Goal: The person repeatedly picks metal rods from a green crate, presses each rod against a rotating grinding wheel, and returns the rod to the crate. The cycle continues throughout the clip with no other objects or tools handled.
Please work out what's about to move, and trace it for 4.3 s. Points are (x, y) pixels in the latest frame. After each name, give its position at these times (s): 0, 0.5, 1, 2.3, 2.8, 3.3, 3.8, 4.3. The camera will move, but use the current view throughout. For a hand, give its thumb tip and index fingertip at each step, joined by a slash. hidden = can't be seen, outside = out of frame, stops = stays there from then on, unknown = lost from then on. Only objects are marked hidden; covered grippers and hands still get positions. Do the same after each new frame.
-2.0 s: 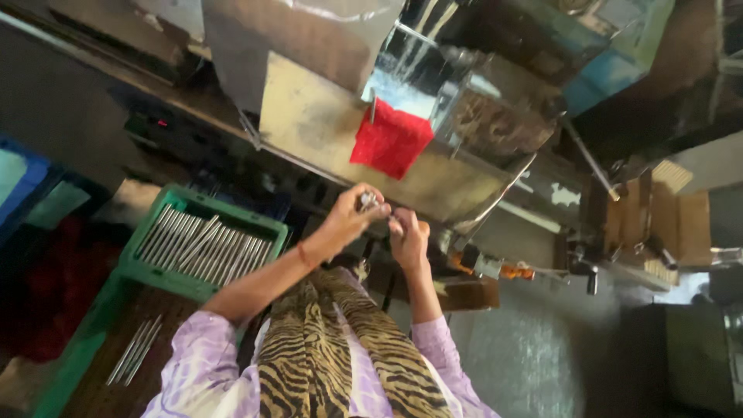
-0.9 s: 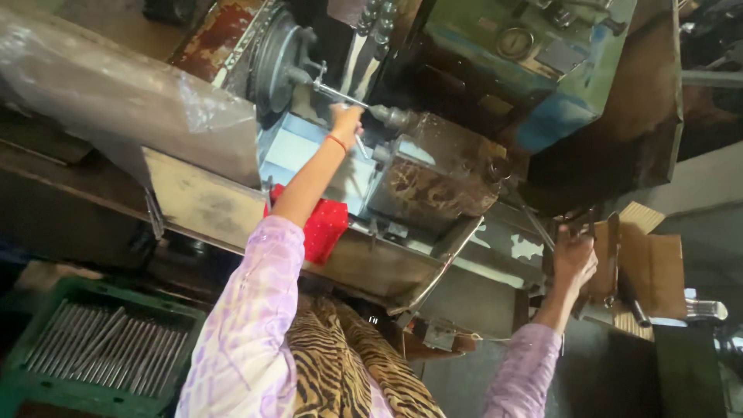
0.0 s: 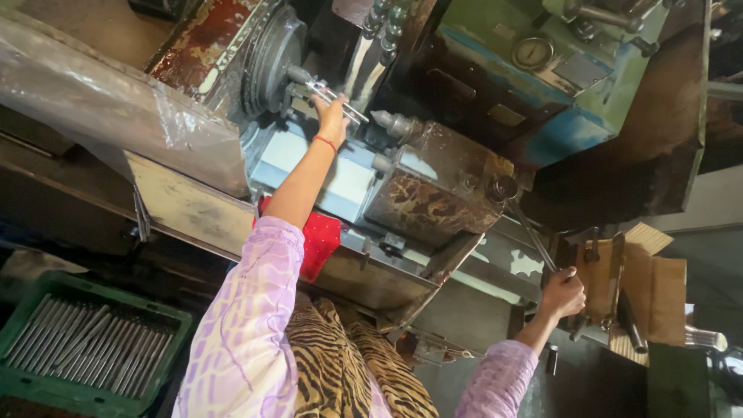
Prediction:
steel rod: (334, 107) (333, 101) (340, 83) (76, 366) (54, 417) (64, 401) (80, 383) hidden
metal ring clamp with screw: (313, 89) (309, 88) (316, 45) (60, 371) outside outside (152, 383) outside
long metal lever: (534, 238) (530, 242) (537, 259) stops
left hand: (346, 91)/(327, 82) (343, 85)/(321, 73) (336, 55)/(332, 61) (17, 410)/outside outside outside outside outside
right hand: (574, 263)/(565, 274) (563, 267)/(556, 278) (497, 340)/(480, 341) (66, 411)/outside outside outside outside outside

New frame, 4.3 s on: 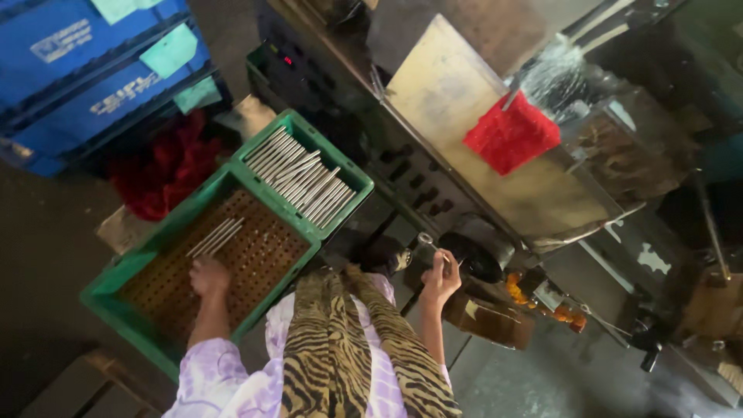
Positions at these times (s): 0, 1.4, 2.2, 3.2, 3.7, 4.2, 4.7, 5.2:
steel rod: (209, 252) (402, 219) (396, 243) (422, 241) (405, 245) (430, 244) (369, 239) (351, 228)
metal ring clamp with screw: (426, 240) (416, 212) (424, 216) (431, 234) (434, 225) (439, 238) (379, 202) (351, 199)
left hand: (217, 252)/(209, 245) (418, 225)/(423, 204) (430, 215)/(429, 220) (443, 248)/(441, 236) (445, 234)/(445, 229) (455, 254)/(450, 241) (376, 197)/(375, 206) (349, 185)/(344, 205)
right hand: (438, 253)/(439, 251) (442, 233)/(437, 226) (461, 235)/(453, 233) (457, 260)/(454, 250) (441, 264)/(441, 272) (465, 276)/(475, 277) (423, 332)/(452, 332) (446, 343)/(476, 344)

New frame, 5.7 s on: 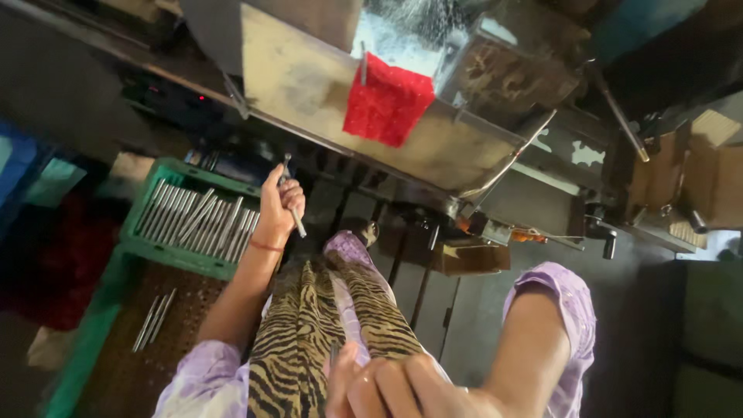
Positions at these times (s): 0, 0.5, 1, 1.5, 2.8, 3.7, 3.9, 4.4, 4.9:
steel rod: hidden hidden hidden outside outside outside outside (246, 155) (211, 218)
steel rod: (293, 209) (406, 91) (429, 15) (421, 7) outside outside outside outside hidden
metal ring clamp with screw: hidden hidden hidden outside outside outside outside (262, 138) (222, 193)
metal ring clamp with screw: (284, 175) (439, 21) outside outside outside outside outside hidden hidden
long metal lever: (620, 116) (620, 116) (621, 102) (611, 105) (616, 99) (619, 115) stops
left hand: (278, 165)/(279, 189) (444, 22)/(433, 29) outside outside outside outside outside/(426, 4) (277, 133)/(268, 142) (215, 179)/(215, 160)
right hand: (360, 351)/(368, 358) (596, 96)/(579, 91) (659, 96)/(656, 115) (657, 106)/(643, 127) (665, 96)/(650, 121) (517, 211)/(510, 212) (524, 215)/(516, 217) (458, 91)/(473, 100) (315, 169)/(306, 175)

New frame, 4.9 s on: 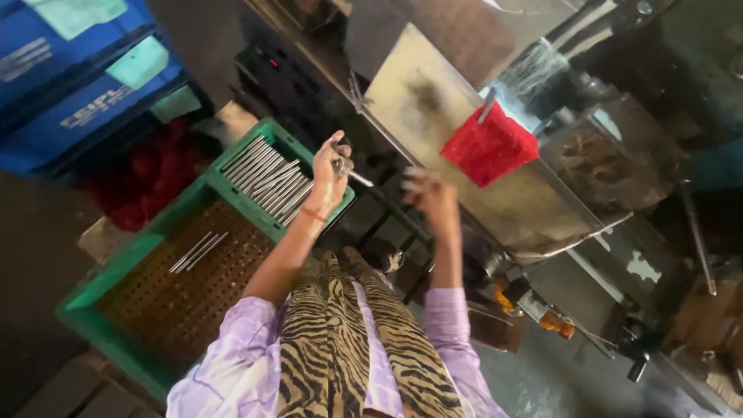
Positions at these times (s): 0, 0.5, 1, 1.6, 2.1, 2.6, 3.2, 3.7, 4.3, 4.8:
steel rod: (352, 174) (310, 202) (305, 215) (284, 221) (265, 206) (291, 220) (281, 228) (286, 230) (268, 202) hidden
metal ring clamp with screw: (339, 163) (316, 204) (283, 211) (275, 213) (267, 200) (293, 215) (283, 222) (290, 225) (358, 229) (377, 262)
left hand: (341, 148)/(346, 133) (310, 182)/(316, 175) (280, 184)/(286, 179) (266, 192)/(267, 200) (284, 198)/(274, 201) (310, 206)/(304, 221) (301, 212)/(290, 233) (307, 212)/(301, 230) (276, 207)/(276, 191) (195, 271)/(186, 258)
right hand: (428, 173)/(415, 176) (334, 202)/(334, 208) (335, 226)/(338, 228) (527, 208)/(529, 195) (563, 185)/(576, 188) (329, 219)/(325, 227) (323, 222)/(317, 233) (319, 226)/(319, 220) (379, 244)/(379, 240) (393, 273)/(393, 268)

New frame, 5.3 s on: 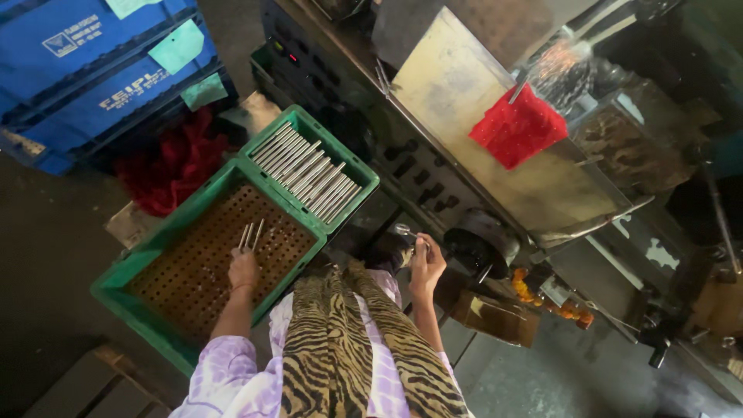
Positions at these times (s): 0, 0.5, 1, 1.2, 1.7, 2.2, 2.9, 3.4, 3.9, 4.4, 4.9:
steel rod: (254, 240) (252, 223) (363, 204) (380, 203) (381, 227) (396, 215) (410, 225) (489, 187) (619, 138) (620, 55) (616, 42)
metal ring clamp with screw: (403, 230) (407, 231) (391, 193) (396, 193) (397, 233) (411, 194) (438, 206) (487, 188) (594, 151) (612, 28) (606, 20)
long metal lever: (722, 223) (722, 223) (722, 223) (722, 223) (722, 223) (722, 223) (722, 223) (722, 223) (722, 223) (742, 199) (735, 193)
left hand: (249, 248)/(247, 244) (271, 231)/(265, 226) (371, 202)/(374, 188) (393, 208)/(394, 180) (400, 240)/(406, 219) (423, 202)/(422, 194) (449, 213)/(442, 214) (506, 200)/(499, 192) (623, 159)/(617, 152) (643, 29)/(635, 24) (630, 16)/(618, 7)
right hand: (420, 239)/(418, 234) (423, 240)/(421, 235) (412, 210)/(409, 202) (420, 209)/(417, 202) (413, 233)/(405, 235) (437, 221)/(436, 223) (448, 230)/(458, 226) (494, 216)/(500, 210) (584, 182)/(598, 171) outside outside

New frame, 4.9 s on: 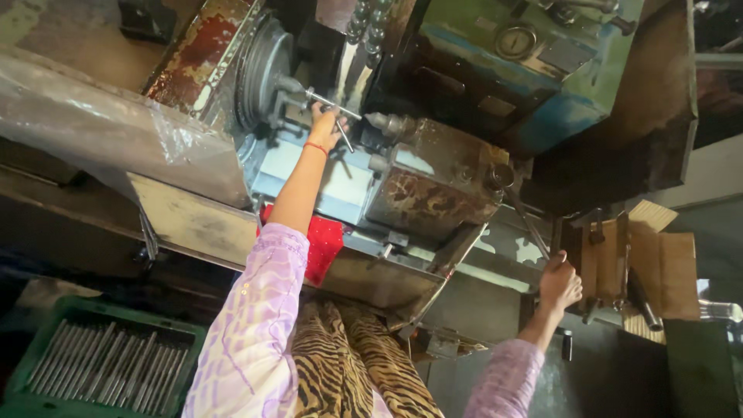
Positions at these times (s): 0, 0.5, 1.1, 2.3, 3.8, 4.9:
steel rod: (334, 106) (325, 110) (315, 104) (118, 350) outside hidden
steel rod: (341, 132) (336, 111) (338, 104) (247, 188) hidden hidden
metal ring clamp with screw: (324, 109) (317, 97) (311, 92) hidden hidden hidden
metal ring clamp with screw: (310, 93) (302, 100) (294, 98) (128, 335) (93, 407) (207, 406)
long metal lever: (531, 228) (532, 221) (535, 226) (494, 317) hidden hidden
left hand: (342, 99)/(329, 91) (332, 91)/(317, 87) (321, 80)/(313, 83) (105, 367)/(97, 380) outside outside
right hand: (564, 248)/(559, 266) (573, 238)/(568, 254) (569, 253)/(570, 260) (253, 362)/(254, 363) outside outside

